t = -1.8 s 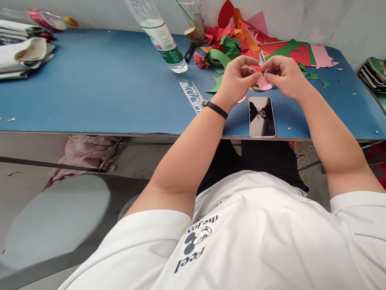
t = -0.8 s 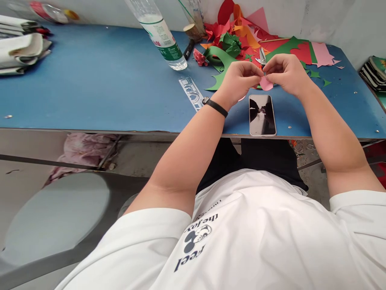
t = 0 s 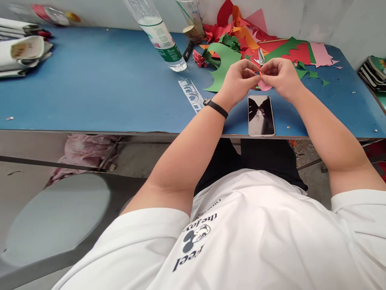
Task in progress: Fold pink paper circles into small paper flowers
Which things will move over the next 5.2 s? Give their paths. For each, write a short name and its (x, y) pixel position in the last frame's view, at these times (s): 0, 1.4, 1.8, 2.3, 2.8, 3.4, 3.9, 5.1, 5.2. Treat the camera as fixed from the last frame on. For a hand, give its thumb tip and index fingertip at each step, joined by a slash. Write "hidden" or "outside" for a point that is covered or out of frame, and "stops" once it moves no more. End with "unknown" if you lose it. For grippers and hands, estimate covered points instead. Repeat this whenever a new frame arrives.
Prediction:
left hand: (270, 75)/(263, 74) (272, 75)/(257, 74) (269, 72)/(258, 76) (267, 77)/(259, 78) (269, 80)/(259, 77) (266, 75)/(258, 79) (259, 72)/(255, 79) (262, 77)/(256, 87) (262, 75)/(256, 87)
right hand: (256, 80)/(261, 73) (262, 82)/(263, 70) (261, 84)/(264, 70) (266, 84)/(265, 71) (273, 89)/(261, 77) (273, 84)/(262, 81) (270, 84)/(265, 75) (269, 80)/(262, 78) (269, 80)/(261, 78)

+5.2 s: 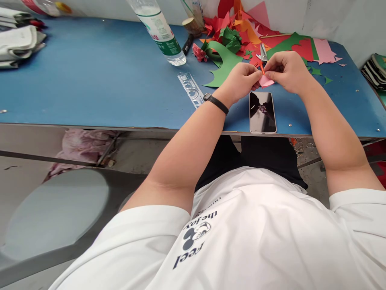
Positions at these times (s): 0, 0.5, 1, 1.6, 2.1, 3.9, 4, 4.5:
right hand: (271, 77)/(263, 75) (272, 76)/(264, 72) (270, 73)/(266, 74) (264, 79)/(270, 80) (262, 81)/(271, 79) (254, 81)/(266, 79) (255, 82)/(266, 81) (255, 78)/(267, 78)

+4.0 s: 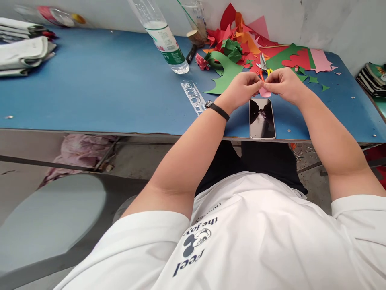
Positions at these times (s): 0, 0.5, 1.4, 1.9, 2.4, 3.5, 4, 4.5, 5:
pink paper circle: (265, 91) (265, 89) (264, 93) (264, 91) (264, 91) (263, 93) (263, 91) (261, 86) (262, 80)
right hand: (255, 89)/(266, 88) (255, 86)/(266, 85) (257, 90)/(265, 88) (259, 93)/(266, 90) (256, 94)/(267, 87) (258, 94)/(266, 90) (258, 89)/(266, 87) (263, 86)/(264, 86) (259, 81)/(265, 82)

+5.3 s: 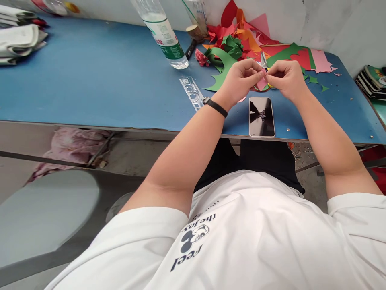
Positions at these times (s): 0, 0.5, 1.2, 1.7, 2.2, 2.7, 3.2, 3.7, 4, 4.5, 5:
pink paper circle: (262, 80) (262, 80) (260, 75) (263, 73) (264, 70) (263, 71) (261, 78) (262, 81) (262, 81) (261, 81) (262, 84)
left hand: (270, 73)/(258, 76) (270, 75)/(260, 75) (269, 70)/(258, 73) (264, 66)/(259, 72) (261, 75)/(258, 71) (269, 72)/(258, 67) (269, 72)/(256, 75) (272, 72)/(256, 80) (272, 70)/(257, 78) (271, 72)/(256, 79) (270, 75)/(257, 81)
right hand: (253, 76)/(266, 80) (262, 79)/(264, 82) (249, 76)/(261, 75) (259, 73)/(259, 73) (255, 65)/(269, 69) (252, 68)/(266, 72) (261, 77)/(258, 76) (262, 80)/(261, 80) (257, 79)/(260, 77) (259, 80)/(260, 77) (249, 79)/(264, 79)

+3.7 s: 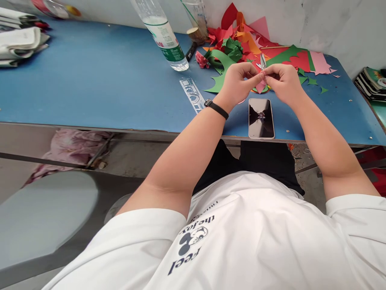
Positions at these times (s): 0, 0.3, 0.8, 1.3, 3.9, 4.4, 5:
right hand: (261, 82)/(260, 81) (256, 80)/(259, 79) (258, 81)/(259, 79) (249, 81)/(264, 80) (260, 88)/(268, 82) (260, 78)/(267, 74) (255, 80)/(272, 76)

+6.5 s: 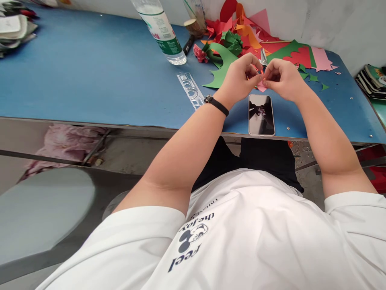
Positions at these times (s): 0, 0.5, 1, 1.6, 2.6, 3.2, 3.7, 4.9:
pink paper circle: (261, 84) (264, 84) (263, 79) (263, 80) (261, 83) (261, 86) (262, 78) (265, 67)
left hand: (267, 78)/(258, 71) (266, 78)/(252, 70) (272, 70)/(260, 75) (266, 77)/(258, 73) (266, 79)/(259, 77) (265, 82)/(257, 78) (263, 68)/(259, 72) (264, 76)/(261, 65)
right hand: (256, 87)/(266, 78) (252, 84)/(263, 81) (252, 76)/(267, 75) (252, 79)/(267, 78) (255, 82)/(265, 81) (254, 85)/(264, 85) (262, 83)/(267, 81) (255, 66)/(269, 71)

